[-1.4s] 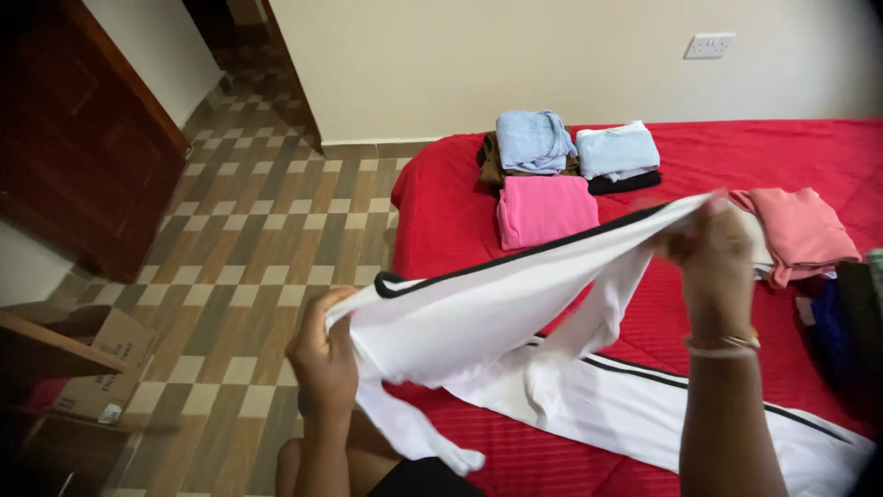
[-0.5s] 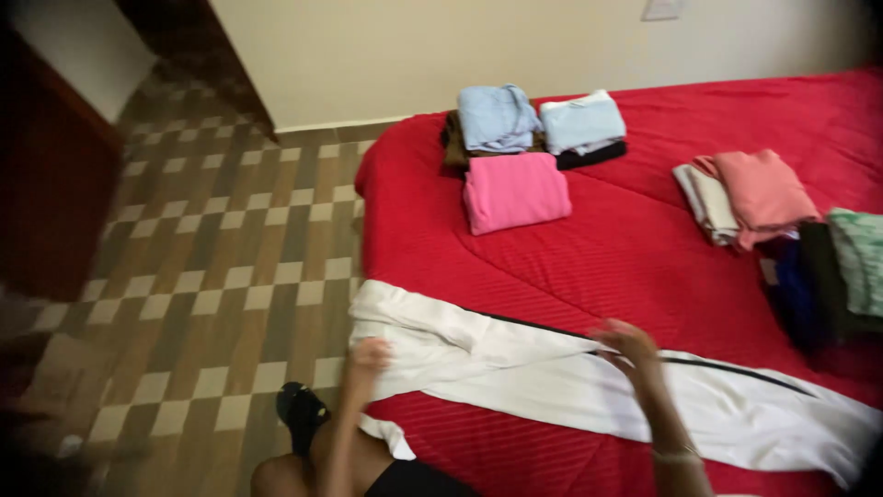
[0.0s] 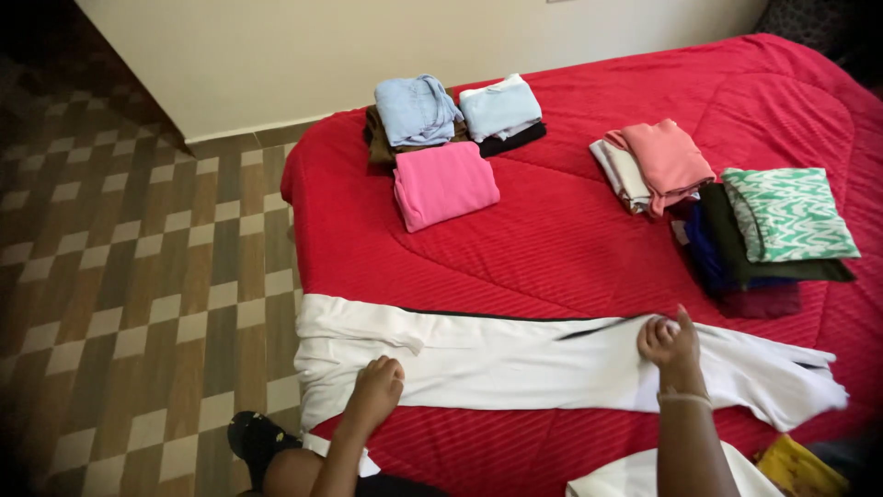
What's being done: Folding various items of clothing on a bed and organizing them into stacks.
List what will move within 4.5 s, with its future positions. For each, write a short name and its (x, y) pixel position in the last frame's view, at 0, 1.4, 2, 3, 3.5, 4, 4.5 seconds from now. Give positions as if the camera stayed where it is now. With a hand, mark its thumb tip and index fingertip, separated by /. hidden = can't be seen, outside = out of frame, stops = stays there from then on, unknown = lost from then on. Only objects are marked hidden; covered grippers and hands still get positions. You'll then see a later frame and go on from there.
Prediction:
white dress with black trim: (538, 363) (469, 319) (469, 288) (492, 312) (491, 318) (480, 317) (495, 358)
left hand: (399, 382)/(399, 375) (265, 292)/(261, 276) (408, 386)/(405, 356) (293, 388)/(292, 389) (250, 415)/(264, 407) (165, 431)/(185, 417) (194, 463)/(211, 455)
right hand: (683, 312)/(663, 318) (653, 209)/(662, 209) (614, 282)/(631, 270) (695, 332)/(692, 332) (707, 344)/(696, 341) (680, 330)/(677, 338) (735, 375)/(728, 382)

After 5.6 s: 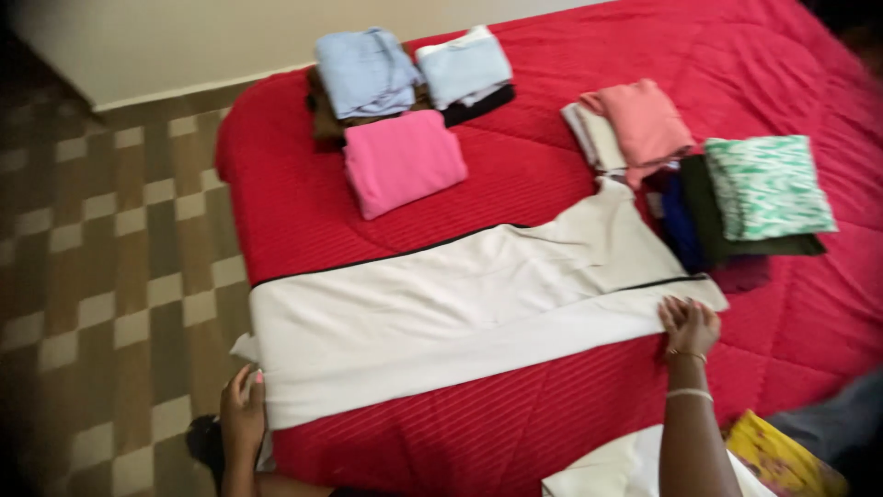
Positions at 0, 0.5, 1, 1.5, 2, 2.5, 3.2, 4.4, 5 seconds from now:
white dress with black trim: (476, 311) (478, 305) (477, 305) (483, 303) (480, 305) (485, 309) (480, 307) (474, 307) (488, 291)
left hand: (259, 372)/(250, 368) (317, 380)/(305, 373) (307, 379)/(300, 375) (365, 382)/(349, 368) (388, 370)/(381, 363) (458, 387)/(444, 390) (429, 382)/(415, 368) (313, 380)/(298, 369) (262, 374)/(275, 374)
right hand: (698, 296)/(695, 296) (671, 279)/(656, 294) (654, 254)/(650, 257) (668, 268)/(663, 277) (658, 271)/(652, 277) (660, 274)/(661, 283) (685, 268)/(678, 273) (673, 287)/(664, 306) (594, 308)/(578, 319)

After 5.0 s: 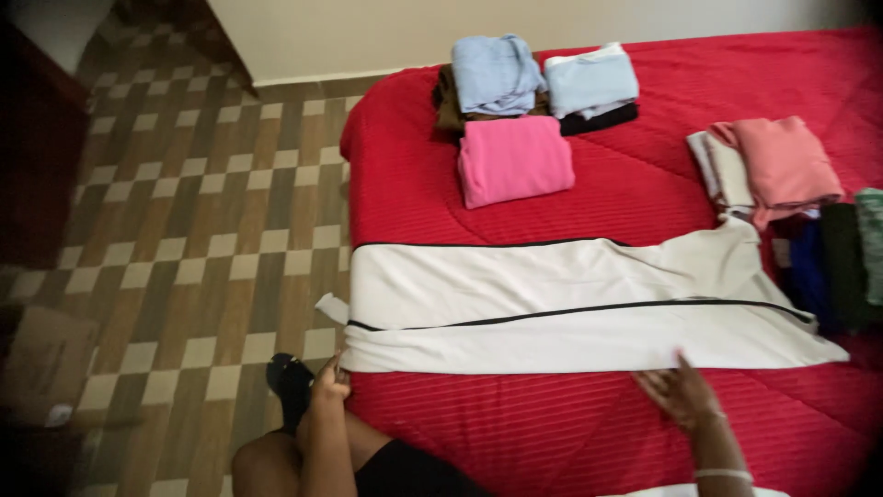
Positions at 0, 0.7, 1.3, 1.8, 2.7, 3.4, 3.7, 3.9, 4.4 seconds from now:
white dress with black trim: (566, 306) (556, 309) (555, 311) (546, 313) stops
left hand: (340, 340)/(349, 342) (274, 359)/(279, 361) (350, 340)/(340, 329) (334, 335)/(325, 344) (349, 341)/(341, 350) (338, 370)/(339, 376) (349, 348)/(346, 356) (358, 342)/(353, 348) (450, 343)/(436, 342)
right hand: (682, 347)/(659, 356) (657, 343)/(661, 354) (430, 347)/(442, 335) (433, 327)/(447, 325) (456, 337)/(470, 340) (580, 328)/(587, 321) (606, 323)/(616, 312) (634, 322)/(651, 317) (764, 345)/(762, 369)

